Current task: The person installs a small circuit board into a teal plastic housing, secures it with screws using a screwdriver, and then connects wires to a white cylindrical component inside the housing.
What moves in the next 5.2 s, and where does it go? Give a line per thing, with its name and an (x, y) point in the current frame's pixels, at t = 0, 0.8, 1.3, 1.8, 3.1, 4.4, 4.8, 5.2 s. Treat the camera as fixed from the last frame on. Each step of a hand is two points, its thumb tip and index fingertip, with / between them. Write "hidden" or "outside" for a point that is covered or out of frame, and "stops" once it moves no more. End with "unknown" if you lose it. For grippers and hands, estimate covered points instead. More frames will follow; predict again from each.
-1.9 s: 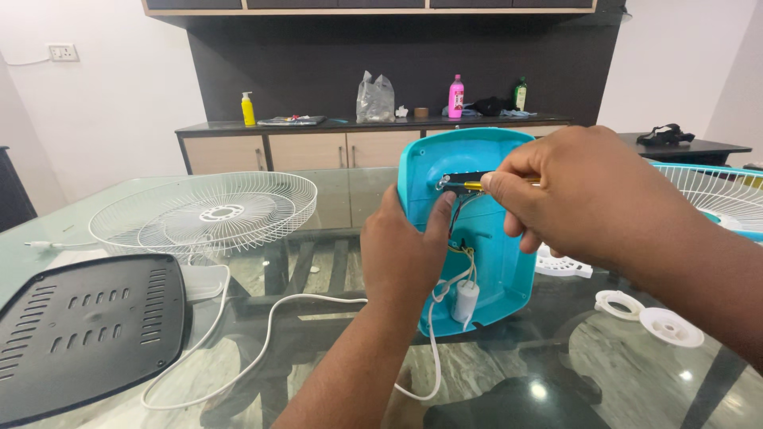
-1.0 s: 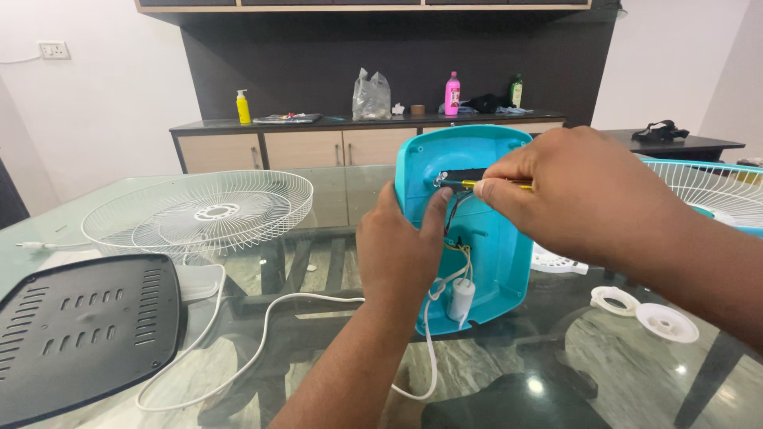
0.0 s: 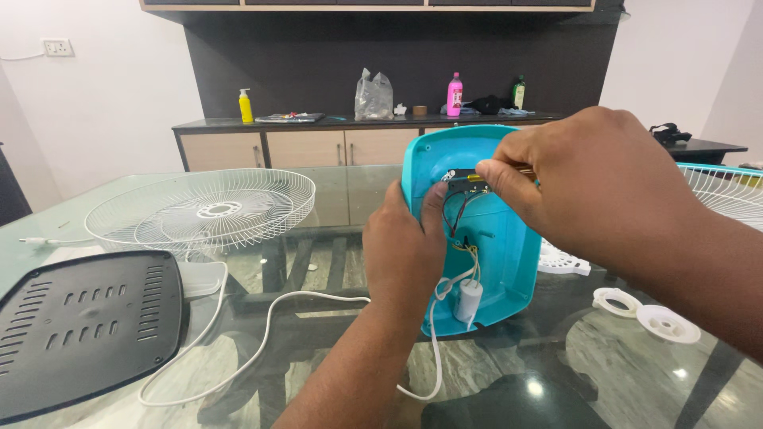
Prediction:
yellow screwdriver: (479, 178) (485, 185) (503, 191) (485, 182) (511, 180) (491, 184) (481, 183) (532, 200)
right hand: (493, 175)/(528, 190) (487, 192)/(495, 178) (504, 211)/(517, 185) (507, 188)/(525, 191) (519, 201)/(534, 185) (507, 205)/(527, 193) (494, 190)/(507, 195) (525, 205)/(532, 208)

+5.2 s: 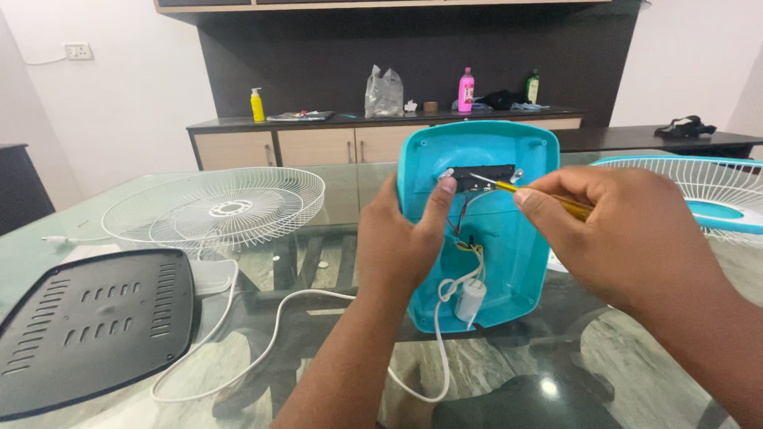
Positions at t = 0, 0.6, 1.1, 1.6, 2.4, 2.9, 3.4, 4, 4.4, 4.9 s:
yellow screwdriver: (536, 197) (603, 183) (603, 201) (601, 204) (599, 203) (554, 186) (555, 180) (572, 175) (570, 180) (555, 187)
teal plastic fan base housing: (479, 225) (483, 222) (489, 222) (483, 228) (476, 230) (468, 234) stops
left hand: (448, 182)/(430, 188) (442, 145)/(399, 137) (521, 163)/(507, 115) (518, 175)/(507, 130) (510, 174)/(501, 134) (504, 178)/(500, 132) (502, 178)/(493, 130) (499, 176)/(487, 127) stops
right hand: (529, 202)/(537, 205) (590, 180)/(606, 170) (588, 201)/(602, 184) (583, 205)/(593, 190) (578, 199)/(587, 190) (566, 180)/(590, 206) (572, 191)/(595, 197) (565, 187)/(580, 175) (558, 196)/(585, 181) (559, 196)/(586, 203)

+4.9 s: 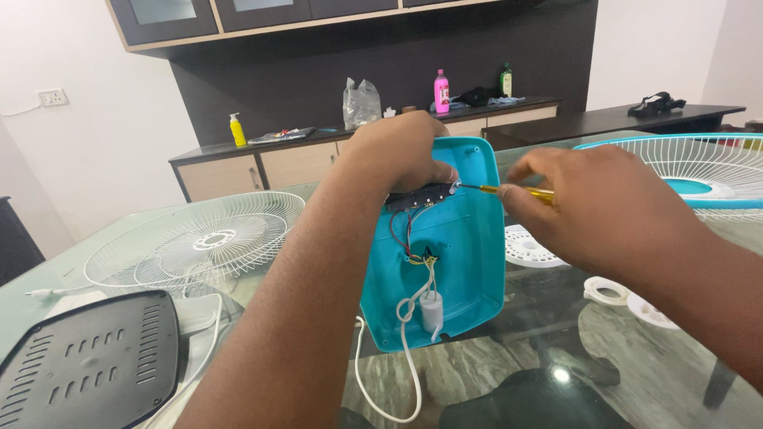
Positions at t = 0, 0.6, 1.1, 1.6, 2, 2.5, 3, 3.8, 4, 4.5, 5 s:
yellow screwdriver: (507, 191) (495, 200) (513, 197) (497, 184) (515, 183) (494, 181) (512, 183) (487, 180) (489, 181) (508, 177) (484, 182)
right hand: (510, 199)/(539, 203) (510, 196)/(526, 228) (495, 214)/(516, 180) (508, 184)/(532, 193) (507, 199)/(527, 177) (494, 177)/(521, 178) (500, 195)/(527, 176) (493, 180)/(504, 168) (496, 180)/(517, 180) (496, 195)/(508, 169) (494, 179)/(519, 193)

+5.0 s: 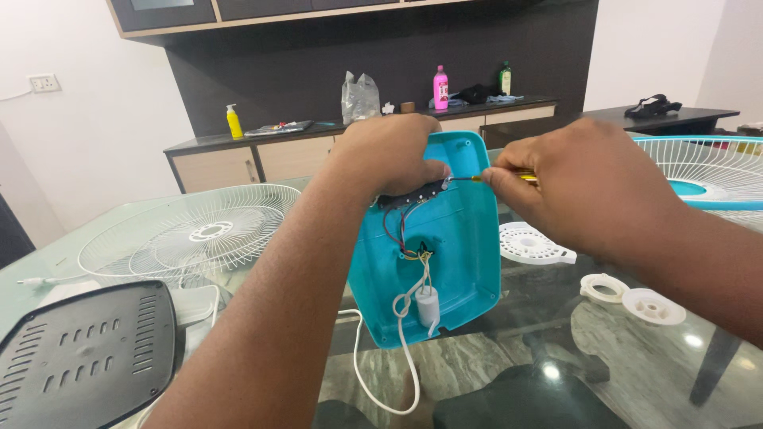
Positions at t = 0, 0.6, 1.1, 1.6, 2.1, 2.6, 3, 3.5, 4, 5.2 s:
yellow screwdriver: (482, 179) (505, 180) (489, 178) (503, 176) (500, 172) (500, 182) (498, 178) (488, 177) stops
left hand: (446, 175)/(430, 126) (446, 176)/(430, 133) (443, 177)/(430, 130) (445, 176)/(429, 134) (446, 183)/(429, 130) (443, 181)/(427, 129) (439, 186)/(431, 132) (433, 186)/(429, 130) (436, 181)/(431, 126) (433, 180)/(432, 132)
right hand: (492, 177)/(517, 191) (494, 196)/(508, 181) (491, 180)/(519, 190) (488, 192)/(503, 169) (479, 182)/(496, 166) (494, 203)/(507, 171) (484, 199)/(497, 174) (478, 190)/(495, 178) (476, 190)/(496, 179) (478, 183)/(495, 180)

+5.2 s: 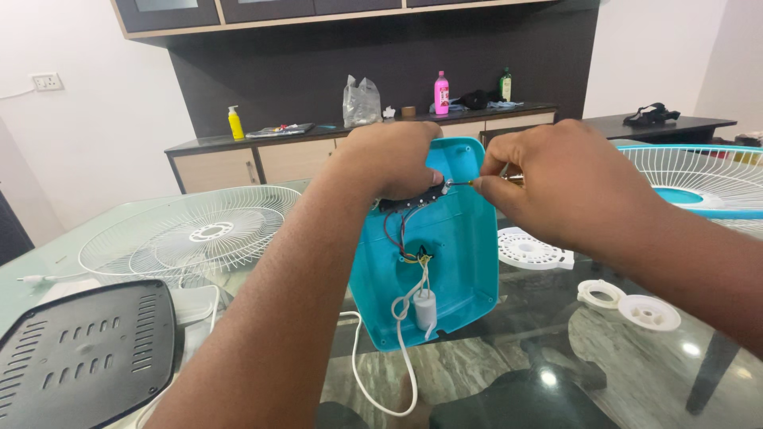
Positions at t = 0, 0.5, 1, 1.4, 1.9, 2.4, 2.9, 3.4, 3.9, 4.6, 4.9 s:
yellow screwdriver: (489, 181) (474, 184) (475, 185) (477, 185) (474, 184) (476, 187) (504, 238) (474, 263) (468, 264) (471, 266) (474, 267)
white power cord: (358, 317) (358, 317) (358, 317) (358, 317) (358, 317) (358, 317) (358, 317) (358, 317) (358, 317) (300, 326) (300, 325)
left hand: (434, 183)/(434, 136) (434, 183)/(433, 140) (433, 184)/(433, 140) (433, 184)/(433, 137) (436, 184)/(433, 135) (438, 180)/(435, 131) (442, 181)/(439, 128) (410, 139)/(402, 121) (407, 306)/(396, 285) (422, 290)/(424, 276) (417, 286)/(424, 273)
right hand: (479, 187)/(495, 184) (481, 189)/(489, 187) (483, 192)/(494, 188) (483, 191)/(494, 187) (486, 189)/(503, 188) (483, 193)/(501, 190) (507, 246)/(503, 224) (474, 291)/(464, 274) (459, 305)/(458, 275) (448, 316)/(450, 259) (449, 312)/(455, 261)

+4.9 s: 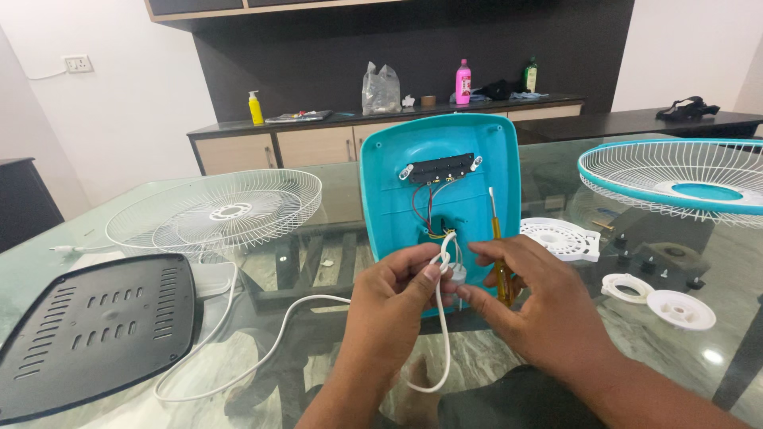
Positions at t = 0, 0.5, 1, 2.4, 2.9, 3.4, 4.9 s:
yellow screwdriver: (498, 244) (487, 257) (488, 252) (480, 362) stops
white cylindrical capacitor: (454, 281) (453, 280) (461, 276) (471, 278) (466, 278) (467, 258) (443, 217)
white power cord: (318, 297) (313, 294) (319, 287) (333, 277) (317, 283) stops
left hand: (435, 266)/(442, 256) (433, 277)/(432, 261) (431, 244)/(434, 226) (425, 241)/(425, 230) (490, 332)/(468, 325) (505, 325)/(473, 324) (417, 243)/(402, 219)
right hand: (466, 294)/(474, 244) (460, 298)/(471, 267) (459, 294)/(472, 280) (468, 289)/(479, 280) (461, 288)/(477, 263) (465, 263)/(471, 221) (436, 224)/(446, 200)

